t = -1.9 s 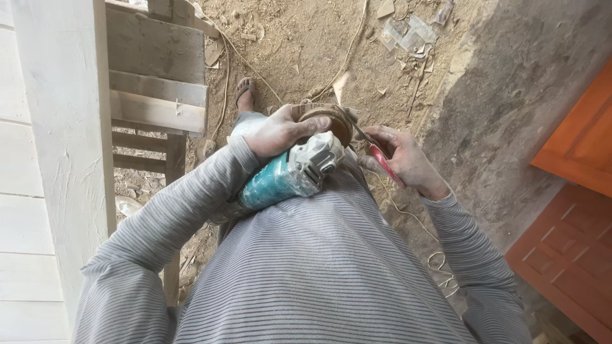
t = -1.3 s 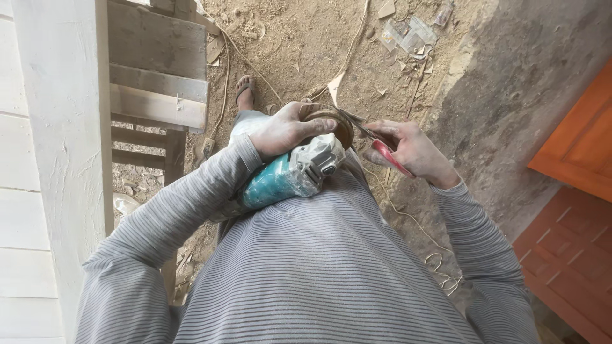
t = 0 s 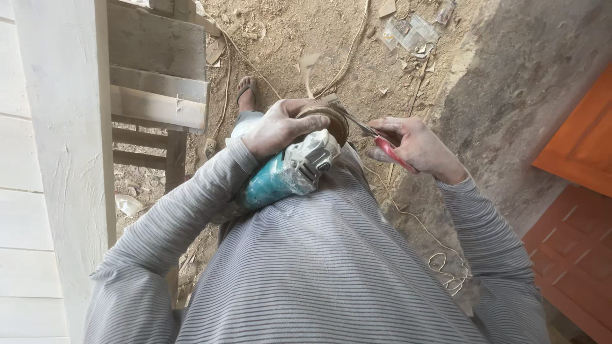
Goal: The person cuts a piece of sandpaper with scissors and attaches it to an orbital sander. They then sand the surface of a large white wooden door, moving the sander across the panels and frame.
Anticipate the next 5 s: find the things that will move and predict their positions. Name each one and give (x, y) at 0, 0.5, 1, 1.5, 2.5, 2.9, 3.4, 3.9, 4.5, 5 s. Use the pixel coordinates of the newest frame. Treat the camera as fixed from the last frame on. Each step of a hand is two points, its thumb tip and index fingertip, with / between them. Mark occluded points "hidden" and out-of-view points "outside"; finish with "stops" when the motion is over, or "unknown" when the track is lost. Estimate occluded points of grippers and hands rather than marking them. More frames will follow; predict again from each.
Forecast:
teal electric sander with sandpaper disc: (289, 171) (290, 167) (291, 172) (291, 170) (288, 181) (290, 182) (251, 165) (240, 198) (169, 62) hidden
red-handled scissors: (381, 140) (383, 136) (386, 139) (387, 133) (384, 137) (393, 132) (388, 119) (189, 42) (175, 39) (163, 37)
left hand: (325, 119)/(335, 115) (330, 121)/(338, 120) (334, 122)/(338, 124) (336, 123)/(340, 121) (338, 136)/(334, 137) (340, 137)/(341, 136) (246, 105)/(251, 90) (211, 175)/(206, 160) (97, 48)/(86, 29) unknown
right hand: (369, 157)/(365, 130) (370, 155)/(366, 127) (374, 152)/(369, 125) (379, 153)/(372, 126) (373, 159)/(364, 127) (378, 143)/(374, 124) (382, 120)/(387, 117) (201, 57)/(190, 45) outside/(141, 8) unknown

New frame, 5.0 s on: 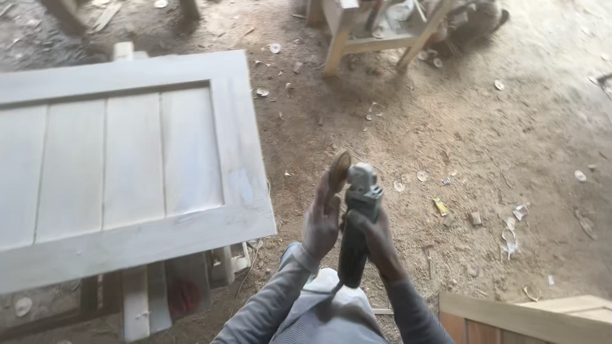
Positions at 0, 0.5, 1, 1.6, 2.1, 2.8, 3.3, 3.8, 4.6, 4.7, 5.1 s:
teal electric sander with sandpaper disc: (360, 212) (373, 106) (264, 160) (250, 113) (244, 60) (240, 171) (223, 107) (224, 63) (241, 141) (238, 116) (228, 64)
left hand: (338, 200)/(331, 174) (373, 165)/(359, 139) (277, 163)/(283, 164) (256, 107)/(259, 107) (246, 63)/(254, 67) (249, 170)/(250, 171) (227, 101)/(233, 111) (227, 61)/(232, 70) (250, 138)/(252, 141) (244, 113)/(248, 119) (233, 62)/(236, 66)
right hand: (351, 216)/(350, 202) (372, 85)/(360, 90) (266, 162)/(264, 158) (255, 102)/(251, 102) (245, 71)/(244, 58) (244, 167)/(238, 161) (226, 98)/(223, 97) (227, 71)/(224, 61) (246, 134)/(240, 128) (242, 109)/(237, 105) (235, 59)/(232, 56)

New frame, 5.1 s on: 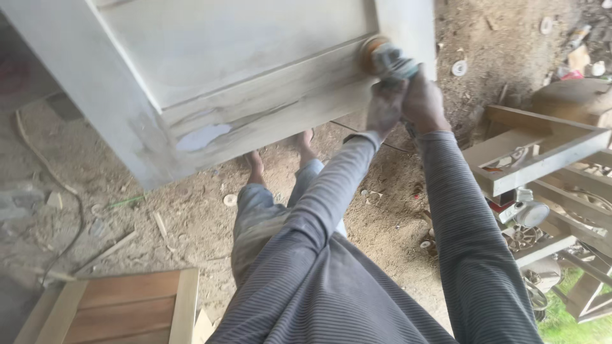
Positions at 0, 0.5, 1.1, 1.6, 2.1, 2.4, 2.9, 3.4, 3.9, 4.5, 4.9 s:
teal electric sander with sandpaper disc: (400, 70) (253, 144) (312, 140) (407, 104) (267, 116) (187, 76) outside outside outside (175, 46) (261, 11)
left hand: (400, 85)/(399, 80) (262, 163)/(258, 151) (317, 155)/(314, 147) (412, 116)/(398, 114) (274, 135)/(271, 126) (196, 87)/(202, 83) (278, 2)/(269, 8) outside outside (190, 56)/(199, 55) (279, 27)/(283, 31)
right hand: (407, 84)/(413, 77) (264, 158)/(279, 137) (320, 147)/(331, 145) (408, 112)/(423, 110) (275, 127)/(284, 107) (198, 83)/(210, 73) outside outside outside (184, 42)/(191, 35) (266, 18)/(275, 8)

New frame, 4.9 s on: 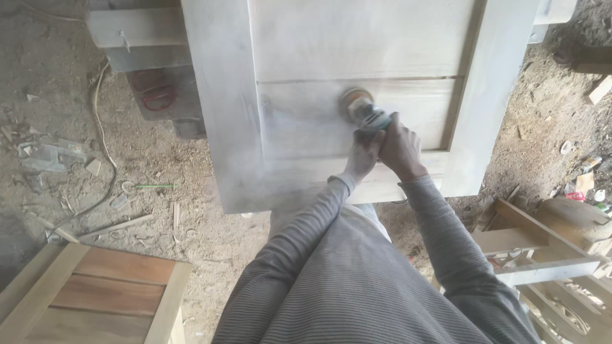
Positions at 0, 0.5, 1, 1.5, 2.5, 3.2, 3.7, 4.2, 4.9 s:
teal electric sander with sandpaper disc: (373, 119) (309, 111) (446, 114) (459, 114) (415, 139) (445, 104) (449, 148) (388, 153) (424, 124)
left hand: (382, 133)/(379, 131) (314, 127)/(318, 118) (448, 125)/(431, 124) (462, 122)/(438, 122) (420, 150)/(402, 144) (449, 113)/(430, 111) (450, 158)/(427, 149) (394, 166)/(380, 157) (427, 132)/(416, 133)
right hand: (379, 132)/(388, 126) (322, 120)/(331, 112) (446, 125)/(457, 124) (461, 122)/(474, 126) (421, 151)/(433, 150) (449, 116)/(459, 117) (448, 157)/(463, 159) (398, 164)/(406, 164) (425, 130)/(438, 128)

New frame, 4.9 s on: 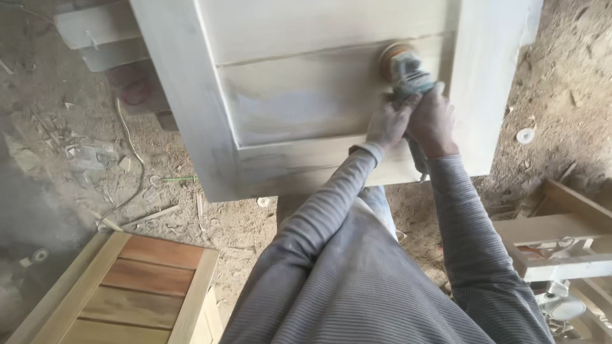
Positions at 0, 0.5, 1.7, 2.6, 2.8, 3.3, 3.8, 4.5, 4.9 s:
teal electric sander with sandpaper disc: (412, 85) (283, 126) (315, 105) (293, 129) (332, 124) (272, 116) (267, 98) (256, 77) (295, 77)
left hand: (415, 96)/(407, 97) (294, 140)/(292, 130) (318, 119)/(322, 111) (302, 138)/(305, 134) (339, 135)/(340, 129) (283, 121)/(287, 109) (270, 104)/(271, 94) (253, 75)/(253, 51) (301, 90)/(307, 81)
right hand: (410, 93)/(428, 89) (292, 131)/(302, 125) (323, 116)/(334, 111) (299, 136)/(306, 127) (337, 129)/(343, 121) (283, 124)/(283, 110) (270, 108)/(256, 90) (272, 80)/(265, 58) (297, 90)/(304, 75)

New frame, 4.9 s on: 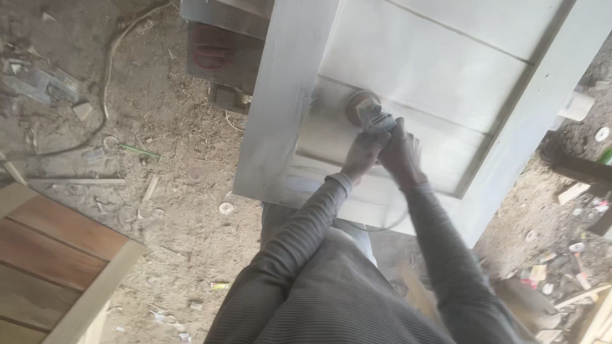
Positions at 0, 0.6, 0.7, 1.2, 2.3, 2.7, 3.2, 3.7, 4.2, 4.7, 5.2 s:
teal electric sander with sandpaper disc: (380, 124) (417, 173) (419, 168) (341, 150) (365, 150) (406, 186) (453, 153) (421, 117) (520, 105) (514, 121) (464, 125)
left hand: (384, 136)/(382, 130) (413, 183)/(414, 175) (406, 182)/(412, 175) (346, 161)/(343, 154) (364, 167)/(360, 160) (410, 197)/(405, 186) (449, 163)/(447, 156) (423, 130)/(412, 128) (524, 112)/(496, 105) (432, 166)/(443, 146) (354, 156)/(348, 131)
right hand: (380, 135)/(390, 126) (415, 185)/(425, 175) (420, 181)/(418, 175) (349, 159)/(359, 155) (373, 168)/(387, 158) (416, 194)/(421, 189) (445, 166)/(461, 162) (427, 131)/(443, 120) (516, 107)/(528, 111) (498, 127)/(520, 126) (444, 133)/(464, 134)

